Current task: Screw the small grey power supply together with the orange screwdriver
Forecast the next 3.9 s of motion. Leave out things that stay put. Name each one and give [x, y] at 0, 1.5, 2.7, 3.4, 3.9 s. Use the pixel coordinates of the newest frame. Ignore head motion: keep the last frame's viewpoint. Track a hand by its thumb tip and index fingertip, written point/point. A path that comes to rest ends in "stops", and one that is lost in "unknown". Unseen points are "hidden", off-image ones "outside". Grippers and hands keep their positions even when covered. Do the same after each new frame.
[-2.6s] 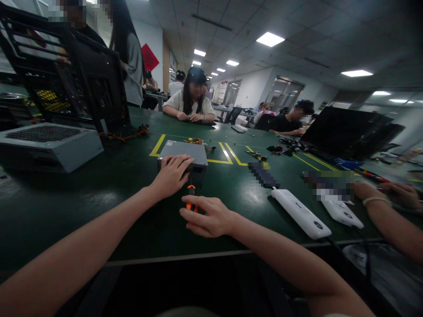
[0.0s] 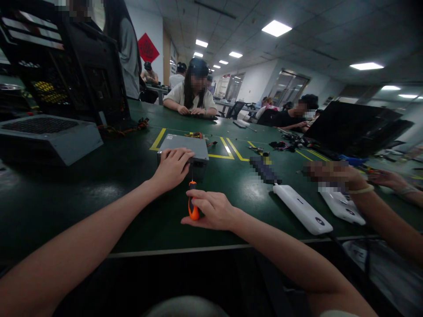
right hand: [184, 224]/[190, 207] [189, 221]/[193, 203] [186, 220]/[187, 204] [190, 215]/[186, 199] [188, 216]/[186, 202]

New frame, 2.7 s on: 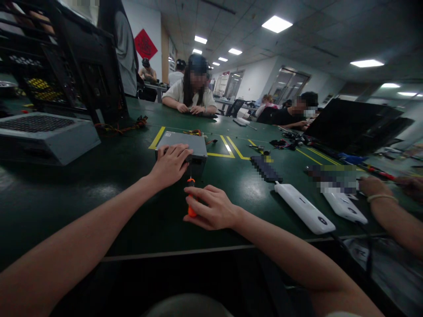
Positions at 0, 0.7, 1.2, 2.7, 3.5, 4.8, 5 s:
right hand: [186, 220]/[187, 203] [190, 215]/[186, 198] [188, 216]/[186, 202] [189, 217]/[188, 197] [190, 212]/[188, 195] [188, 219]/[187, 197] [187, 219]/[189, 199]

